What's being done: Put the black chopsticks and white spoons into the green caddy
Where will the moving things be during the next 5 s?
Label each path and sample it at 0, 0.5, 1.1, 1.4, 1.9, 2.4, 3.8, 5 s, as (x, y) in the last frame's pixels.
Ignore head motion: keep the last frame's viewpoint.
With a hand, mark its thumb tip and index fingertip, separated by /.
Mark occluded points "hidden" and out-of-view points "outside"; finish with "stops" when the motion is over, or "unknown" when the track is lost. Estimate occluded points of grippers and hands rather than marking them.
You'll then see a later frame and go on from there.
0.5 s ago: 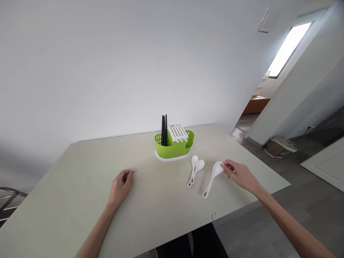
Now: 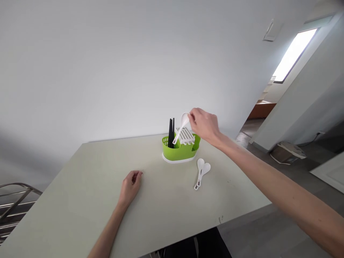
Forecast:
white soup spoon: (181, 128) (167, 137) (164, 141) (166, 138) (166, 138) (166, 138) hidden hidden
right hand: (191, 115)/(191, 118) (169, 132)/(170, 132) (161, 134)/(164, 136) (164, 131)/(170, 139) (210, 154)/(213, 158) (212, 165)/(215, 171) (164, 140)/(163, 138) (203, 163)/(205, 164)

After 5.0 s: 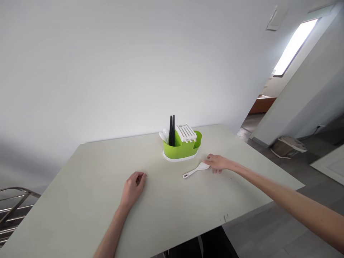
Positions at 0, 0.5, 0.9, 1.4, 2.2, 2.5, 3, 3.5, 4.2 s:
white soup spoon: (197, 169) (182, 146) (172, 139) (165, 141) (170, 139) hidden hidden hidden hidden
green utensil caddy: (182, 146) (182, 146) (182, 146) (182, 146) (184, 144) (196, 138) (206, 134) stops
right hand: (205, 160)/(208, 161) (193, 135)/(190, 136) (177, 133)/(176, 135) (166, 143)/(169, 144) (187, 140)/(184, 129) (199, 132)/(196, 122) (211, 129)/(209, 120) (210, 168)/(207, 157) (212, 169)/(208, 160)

